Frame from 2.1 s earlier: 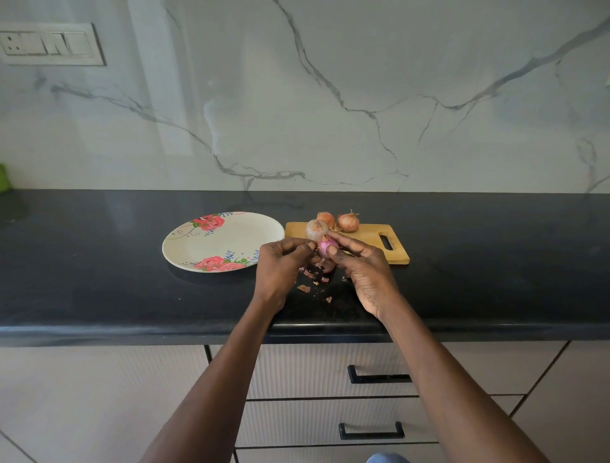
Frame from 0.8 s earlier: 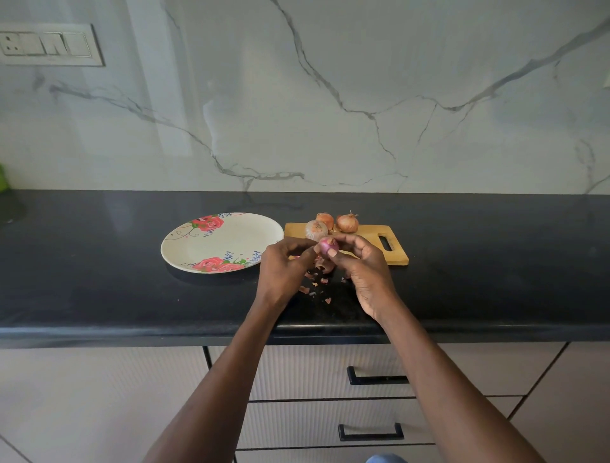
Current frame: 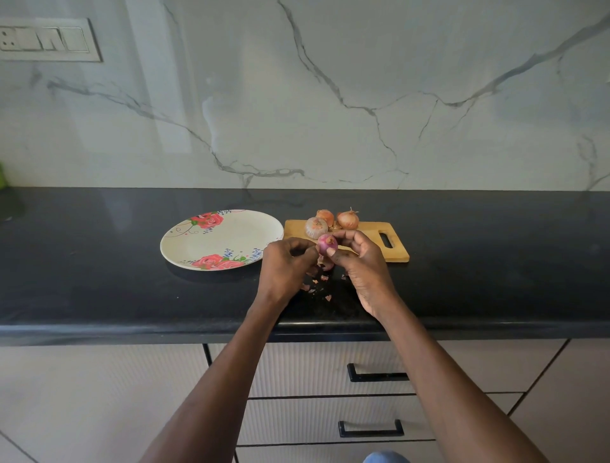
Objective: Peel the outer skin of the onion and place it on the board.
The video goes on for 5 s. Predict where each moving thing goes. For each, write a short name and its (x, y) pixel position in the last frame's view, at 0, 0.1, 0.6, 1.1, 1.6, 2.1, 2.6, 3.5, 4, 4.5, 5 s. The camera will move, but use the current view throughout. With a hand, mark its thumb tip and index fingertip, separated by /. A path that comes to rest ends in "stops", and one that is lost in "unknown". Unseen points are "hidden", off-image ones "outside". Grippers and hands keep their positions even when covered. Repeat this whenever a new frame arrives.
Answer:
left hand: (316, 246)/(320, 251) (315, 246)/(320, 252) (305, 246)/(312, 251) (318, 246)/(321, 239) (318, 248)/(321, 244) (314, 249)/(321, 247) (317, 247)/(321, 249) (315, 250)/(319, 247) (320, 254)/(322, 258) (303, 254)/(305, 246) (314, 253)/(320, 246)
right hand: (323, 246)/(329, 237) (323, 244)/(329, 236) (339, 245)/(332, 234) (332, 244)/(328, 231) (330, 246)/(325, 234) (331, 246)/(326, 234) (329, 247)/(324, 233) (327, 246)/(323, 234) (335, 246)/(330, 231) (337, 248)/(331, 239) (332, 250)/(326, 233)

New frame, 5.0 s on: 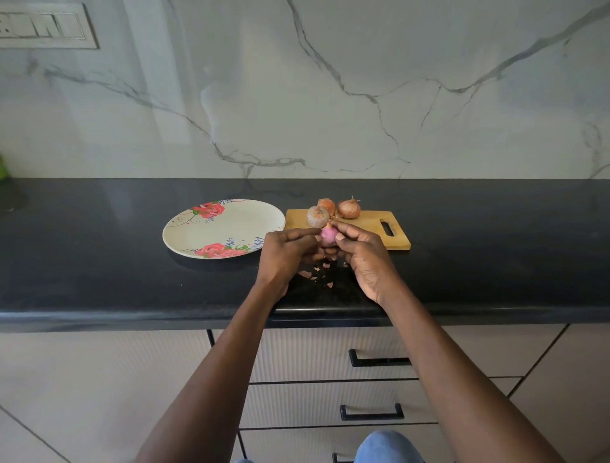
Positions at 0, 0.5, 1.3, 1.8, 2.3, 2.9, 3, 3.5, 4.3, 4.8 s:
left hand: (316, 241)/(321, 234) (312, 243)/(318, 235) (315, 239)/(318, 236) (324, 239)/(323, 229) (314, 229)/(319, 231) (305, 235)/(310, 233) (301, 234)/(304, 221) (313, 239)/(319, 232) (318, 235)/(320, 233) (320, 235)/(324, 233)
right hand: (333, 238)/(327, 221) (333, 239)/(325, 223) (330, 239)/(325, 223) (335, 234)/(330, 222) (335, 233)/(324, 234) (340, 232)/(331, 228) stops

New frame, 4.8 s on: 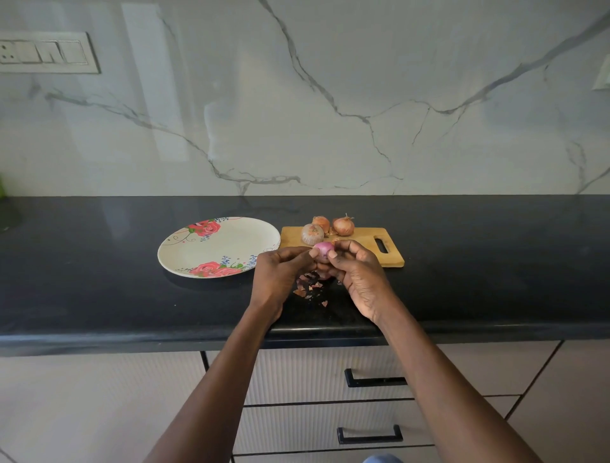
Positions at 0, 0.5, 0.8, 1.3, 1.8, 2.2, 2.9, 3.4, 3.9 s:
left hand: (314, 254)/(317, 251) (306, 257)/(315, 257) (296, 258)/(297, 238) (308, 259)/(317, 250) (314, 256)/(318, 249) (305, 256)/(317, 253) (307, 254)/(314, 253) (302, 256)/(309, 265) (310, 254)/(316, 249)

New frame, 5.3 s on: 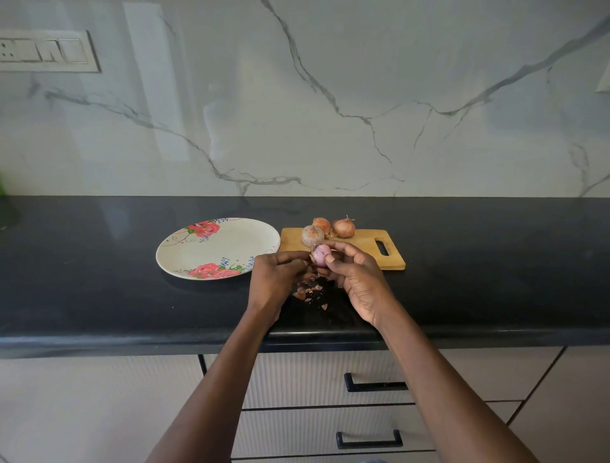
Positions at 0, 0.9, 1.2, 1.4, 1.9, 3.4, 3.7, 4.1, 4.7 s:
left hand: (303, 263)/(311, 256) (308, 259)/(314, 262) (306, 258)/(313, 267) (294, 262)/(302, 273) (315, 256)/(316, 253) (311, 259)/(315, 266) (308, 259)/(314, 267) (290, 261)/(301, 268) (308, 246)/(307, 246)

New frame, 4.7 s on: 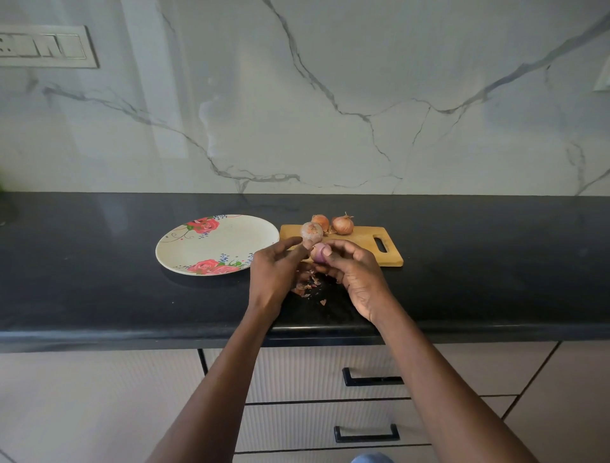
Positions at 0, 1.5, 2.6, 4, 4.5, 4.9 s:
left hand: (307, 242)/(306, 242) (304, 255)/(312, 259) (311, 257)/(314, 261) (309, 256)/(310, 259) (301, 251)/(304, 247) (306, 250)/(311, 247)

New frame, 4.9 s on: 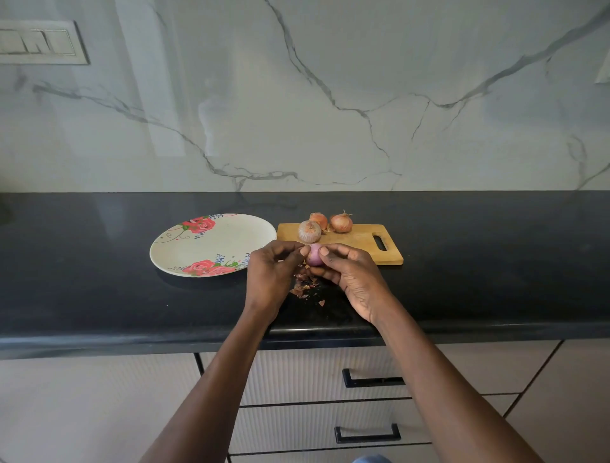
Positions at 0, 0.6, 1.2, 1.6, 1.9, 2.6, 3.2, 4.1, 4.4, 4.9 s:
left hand: (304, 249)/(309, 247) (306, 253)/(307, 249) (302, 256)/(305, 257) (300, 258)/(307, 263) (300, 258)/(308, 265) (305, 255)/(310, 260) (294, 256)/(299, 264) (305, 255)/(310, 264) (300, 257)/(306, 266) (290, 258)/(290, 244)
right hand: (319, 252)/(311, 249) (316, 254)/(314, 244) (314, 254)/(315, 242) (318, 252)/(315, 237) (314, 258)/(314, 240) (312, 257)/(315, 240) (325, 246)/(317, 243) (314, 253)/(317, 240) (315, 255)/(316, 242) (330, 245)/(318, 245)

